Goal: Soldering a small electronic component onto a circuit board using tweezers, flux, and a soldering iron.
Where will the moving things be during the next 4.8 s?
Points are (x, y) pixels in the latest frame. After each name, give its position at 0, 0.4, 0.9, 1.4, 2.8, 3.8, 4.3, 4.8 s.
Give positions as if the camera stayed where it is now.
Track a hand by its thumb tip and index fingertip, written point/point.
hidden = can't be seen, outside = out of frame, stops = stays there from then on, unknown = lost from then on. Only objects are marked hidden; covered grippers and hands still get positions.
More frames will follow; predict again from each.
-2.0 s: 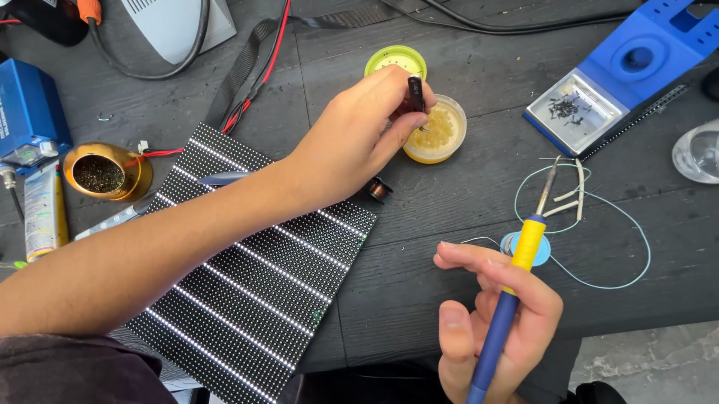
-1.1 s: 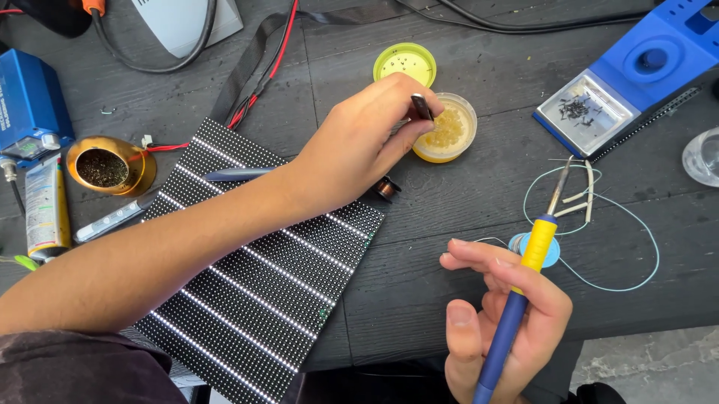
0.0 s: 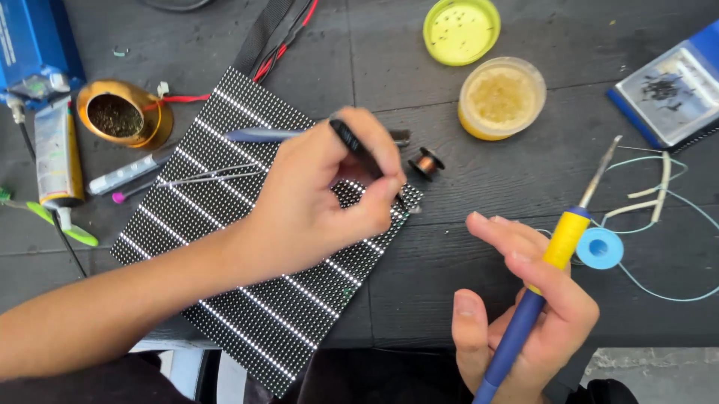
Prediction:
black tweezers: (371, 165) (337, 200) (337, 217) (335, 219) (320, 218) (319, 157) (312, 165) (311, 166)
blue and yellow soldering iron: (547, 275) (487, 260) (463, 257) (447, 257) (435, 256) (474, 278) (444, 299) (402, 288)
left hand: (396, 181)/(392, 172) (369, 203)/(351, 202) (369, 212)/(348, 220) (367, 216)/(345, 220) (352, 218)/(329, 222) (328, 167)/(340, 145) (320, 175)/(338, 152) (312, 177)/(337, 157)
right hand: (467, 289)/(519, 266) (426, 274)/(459, 258) (404, 273)/(434, 248) (394, 274)/(416, 246) (391, 273)/(410, 245) (464, 328)/(467, 276) (429, 359)/(433, 324) (391, 351)/(394, 323)

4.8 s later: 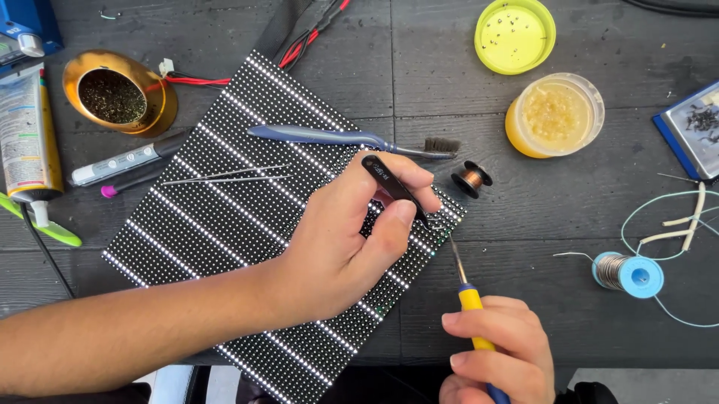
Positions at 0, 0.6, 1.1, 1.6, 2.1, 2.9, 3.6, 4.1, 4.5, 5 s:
black tweezers: (397, 190) (399, 191) (401, 195) (400, 194) (402, 194) (402, 195) (448, 206) (460, 149) stops
blue and yellow soldering iron: (476, 323) (473, 325) (473, 328) (472, 328) (472, 328) (489, 333) (640, 372) (669, 387) (674, 386) (676, 383)
left hand: (402, 205)/(426, 181) (406, 203)/(426, 182) (408, 206)/(428, 184) (407, 206)/(428, 185) (410, 208)/(431, 187) (412, 209)/(428, 183) (463, 219)/(473, 206) (484, 158)/(467, 146) (483, 144)/(463, 134) (489, 149)/(466, 139)
right hand: (479, 400)/(463, 359) (481, 389)/(451, 356) (477, 388)/(447, 359) (476, 389)/(447, 364) (474, 387)/(447, 362) outside/(466, 376) outside/(607, 379) outside/(623, 386) stops

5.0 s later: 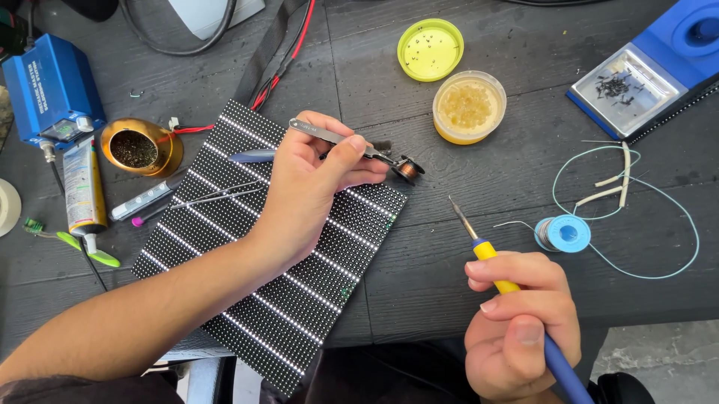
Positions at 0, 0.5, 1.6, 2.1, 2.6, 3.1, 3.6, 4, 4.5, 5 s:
black tweezers: (343, 141) (343, 142) (341, 177) (341, 184) (343, 186) (340, 185) (336, 180) (340, 186) (339, 185) (335, 180)
blue and yellow soldering iron: (517, 300) (517, 300) (462, 260) (442, 243) (440, 244) stops
left hand: (361, 140)/(348, 136) (362, 142)/(349, 138) (360, 188)/(347, 175) (361, 194)/(351, 181) (363, 199)/(354, 186) (360, 197)/(351, 184) (356, 190)/(346, 177) (360, 196)/(350, 183) (358, 198)/(350, 184) (353, 190)/(344, 176)
right hand: (527, 317)/(491, 310) (526, 316)/(491, 310) (419, 229)/(430, 222) (406, 215)/(409, 209) (404, 218)/(407, 215) stops

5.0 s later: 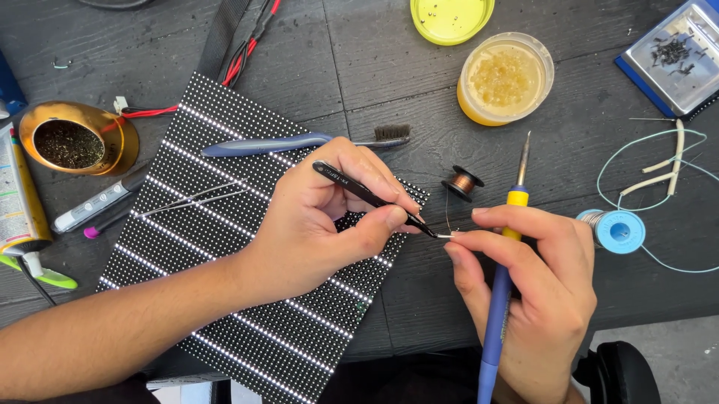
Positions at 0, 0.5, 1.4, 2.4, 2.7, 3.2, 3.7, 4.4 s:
black tweezers: (374, 201) (372, 181) (405, 231) (409, 231) (408, 232) (415, 232) (417, 237) (419, 238)
blue and yellow soldering iron: (504, 270) (553, 286) (494, 316) (484, 295) stops
left hand: (399, 212)/(388, 197) (397, 193)/(394, 181) (436, 229)/(433, 223) (440, 230)/(438, 223) (437, 230)/(438, 224) (440, 230)/(442, 224) (444, 235)/(446, 228) (446, 235)/(447, 228)
right hand: (457, 241)/(458, 235) (520, 279)/(541, 303) (494, 362)/(475, 341) (497, 341)/(460, 329) (498, 342)/(463, 332) (498, 352)/(466, 342) (491, 357)/(456, 335) (497, 355)/(458, 335)

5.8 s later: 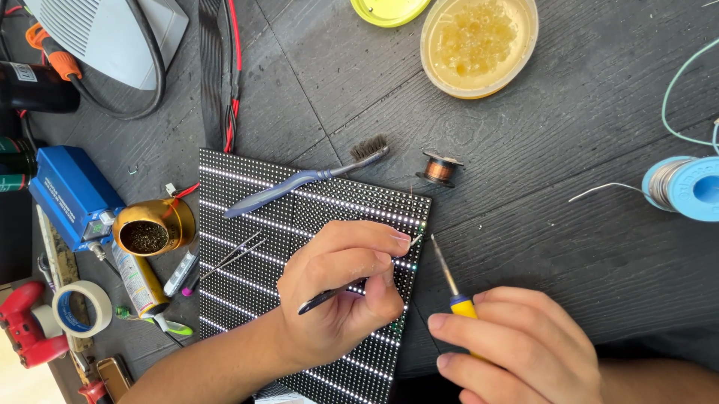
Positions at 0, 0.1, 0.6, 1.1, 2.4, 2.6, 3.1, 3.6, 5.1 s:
black tweezers: (349, 284) (348, 283) (329, 277) (336, 288) (310, 306) stops
blue and yellow soldering iron: (471, 321) (485, 317) (500, 316) (474, 331) (437, 328) (423, 329) (431, 325) (439, 324) (450, 325)
left hand: (390, 269)/(379, 267) (390, 269)/(379, 267) (370, 263)/(360, 262) (375, 269)/(369, 271) (335, 295)/(334, 279) (330, 298)/(333, 282) stops
right hand: (471, 396)/(446, 358) (479, 392)/(451, 348) (495, 378)/(499, 360) (479, 390)/(479, 386) (440, 392)/(444, 379) (428, 395)/(433, 377) (441, 394)/(437, 370) (446, 391)/(445, 372) (447, 390)/(453, 381)

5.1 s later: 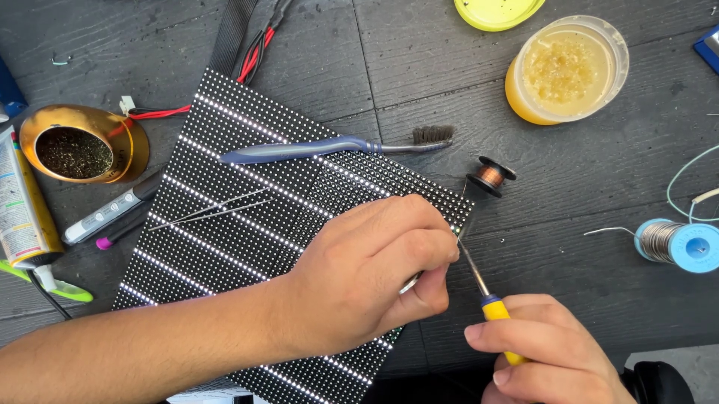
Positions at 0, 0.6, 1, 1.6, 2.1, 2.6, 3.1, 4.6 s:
black tweezers: (415, 279) (409, 277) (411, 278) (418, 279) (415, 238) (411, 230) stops
blue and yellow soldering iron: (501, 325) (508, 327) (515, 330) (517, 331) (508, 328) (504, 324) stops
left hand: (456, 269)/(448, 260) (447, 258)/(450, 253) (451, 258)/(452, 253) (459, 266)/(460, 257) (443, 241)/(454, 233) (439, 234)/(452, 229) (440, 236)/(448, 232) (438, 238)/(445, 231)
right hand: (489, 390)/(506, 380) (494, 391)/(513, 383) (505, 397)/(523, 390) (506, 399)/(526, 396) (511, 397)/(512, 385) (540, 397)/(507, 379) (553, 395)/(508, 373) (537, 394)/(501, 384)

